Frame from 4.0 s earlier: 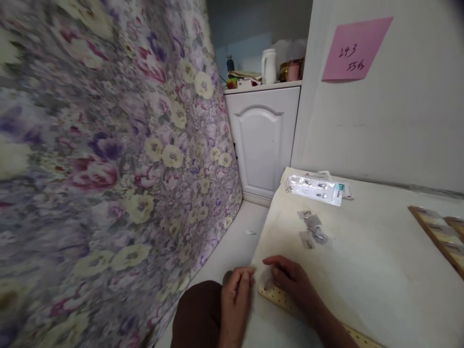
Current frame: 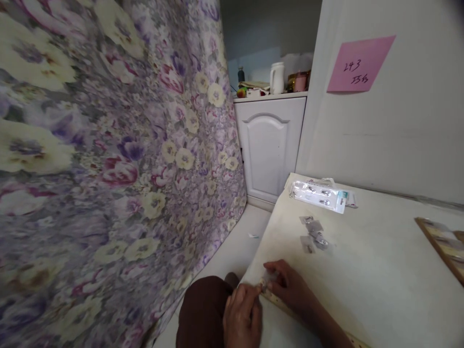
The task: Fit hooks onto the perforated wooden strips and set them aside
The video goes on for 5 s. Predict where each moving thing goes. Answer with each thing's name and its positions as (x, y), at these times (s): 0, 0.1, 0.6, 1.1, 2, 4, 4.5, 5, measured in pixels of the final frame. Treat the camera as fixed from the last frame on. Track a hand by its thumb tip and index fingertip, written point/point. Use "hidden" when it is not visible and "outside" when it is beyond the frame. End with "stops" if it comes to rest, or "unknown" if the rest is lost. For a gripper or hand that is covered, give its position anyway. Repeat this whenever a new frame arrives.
perforated wooden strip: (347, 338) (347, 338) (347, 338) (347, 338) outside outside stops
clear adhesive hook: (268, 280) (268, 280) (267, 279) (268, 279) (282, 261) stops
clear adhesive hook: hidden hidden hidden hidden hidden (311, 285) (314, 311) (317, 304)
left hand: (254, 301)/(263, 289) (254, 300)/(263, 289) (253, 301)/(263, 287) (253, 302)/(264, 290) (255, 297)/(260, 282) (289, 312)/(288, 297) (316, 316)/(310, 336) (316, 304)/(308, 323)
right hand: (273, 287)/(265, 268) (272, 284)/(266, 268) (272, 283)/(265, 269) (271, 284)/(265, 264) outside/(325, 324) (320, 303)/(320, 310) (325, 324)/(325, 326) (319, 302)/(316, 294)

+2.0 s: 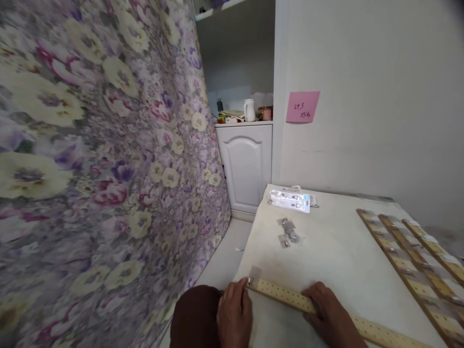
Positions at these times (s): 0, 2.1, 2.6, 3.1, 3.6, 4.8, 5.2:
perforated wooden strip: (334, 316) (329, 308) stops
clear adhesive hook: hidden (287, 269) (290, 287) (292, 283) (281, 267) stops
left hand: (245, 293)/(248, 280) (271, 292)/(271, 284) (290, 288)/(288, 308) (290, 281)/(287, 299) (274, 279)/(275, 281) (273, 280)/(276, 275) (274, 281)/(277, 275)
right hand: (311, 318)/(302, 301) (294, 281)/(295, 288) (299, 295)/(299, 299) (293, 281)/(291, 276) (283, 264)/(283, 263) stops

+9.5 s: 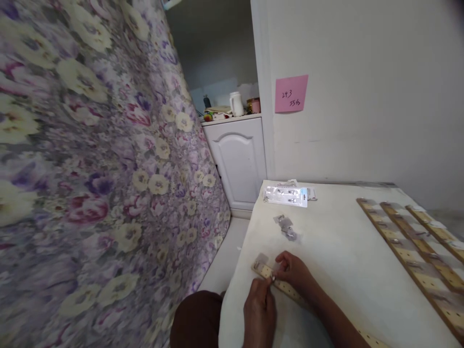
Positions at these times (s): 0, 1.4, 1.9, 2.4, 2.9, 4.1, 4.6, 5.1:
perforated wooden strip: (318, 313) (330, 302) (307, 287) (313, 293) stops
clear adhesive hook: (276, 272) (271, 250) stops
clear adhesive hook: hidden hidden hidden (292, 233) (294, 262) (288, 264) stops
right hand: (276, 275)/(278, 265) (313, 296)/(309, 283) (307, 276)/(308, 275) (298, 236)/(302, 240) (296, 255)/(299, 264) (291, 257)/(293, 264) stops

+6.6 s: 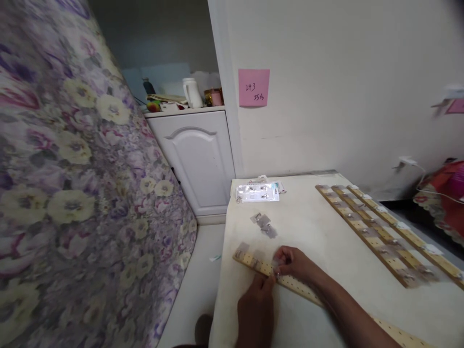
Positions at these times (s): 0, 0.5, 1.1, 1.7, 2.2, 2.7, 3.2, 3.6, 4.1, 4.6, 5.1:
clear adhesive hook: hidden hidden (270, 231) (287, 247) (309, 280) (301, 278) stops
left hand: (265, 291)/(274, 278) (263, 291)/(272, 276) (263, 285)/(271, 277) (268, 284)/(275, 276) (278, 291)/(284, 283) (283, 307)/(293, 289) (283, 307)/(293, 288) (283, 308)/(295, 287) (284, 307)/(295, 287) (284, 306)/(295, 287) (289, 299)/(296, 289)
right hand: (277, 274)/(278, 263) (282, 260)/(281, 259) (275, 234)/(277, 232) (298, 244)/(299, 247) (303, 266)/(310, 272) (296, 264)/(300, 271) (296, 265)/(300, 271) (297, 265)/(302, 271) (297, 266)/(300, 271) (296, 265)/(300, 271) (297, 269)/(299, 271)

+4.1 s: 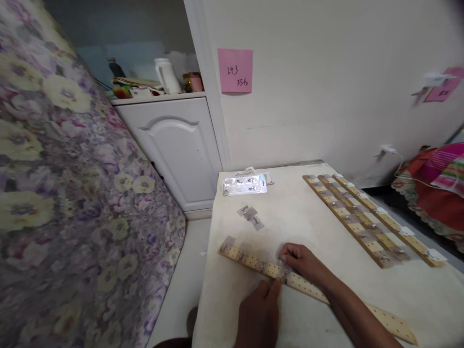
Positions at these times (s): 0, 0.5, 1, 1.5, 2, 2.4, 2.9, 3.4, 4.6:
perforated wooden strip: (302, 285) (302, 285) (302, 285) (302, 285) (302, 285) (302, 285) (302, 285) (303, 282) (276, 271)
left hand: (268, 299)/(279, 279) (268, 299)/(280, 278) (272, 291)/(280, 280) (274, 285)/(278, 286) (274, 282)/(279, 281) (273, 283)/(280, 280) (273, 284)/(280, 280) (265, 277)/(266, 282) (263, 281)/(266, 296)
right hand: (281, 258)/(284, 262) (280, 257)/(284, 263) (281, 262)/(283, 263) (282, 262)/(284, 263) (282, 261)/(283, 262) (284, 271)/(283, 262) (283, 272)/(281, 259) (312, 290)/(311, 276) (275, 275)/(276, 264)

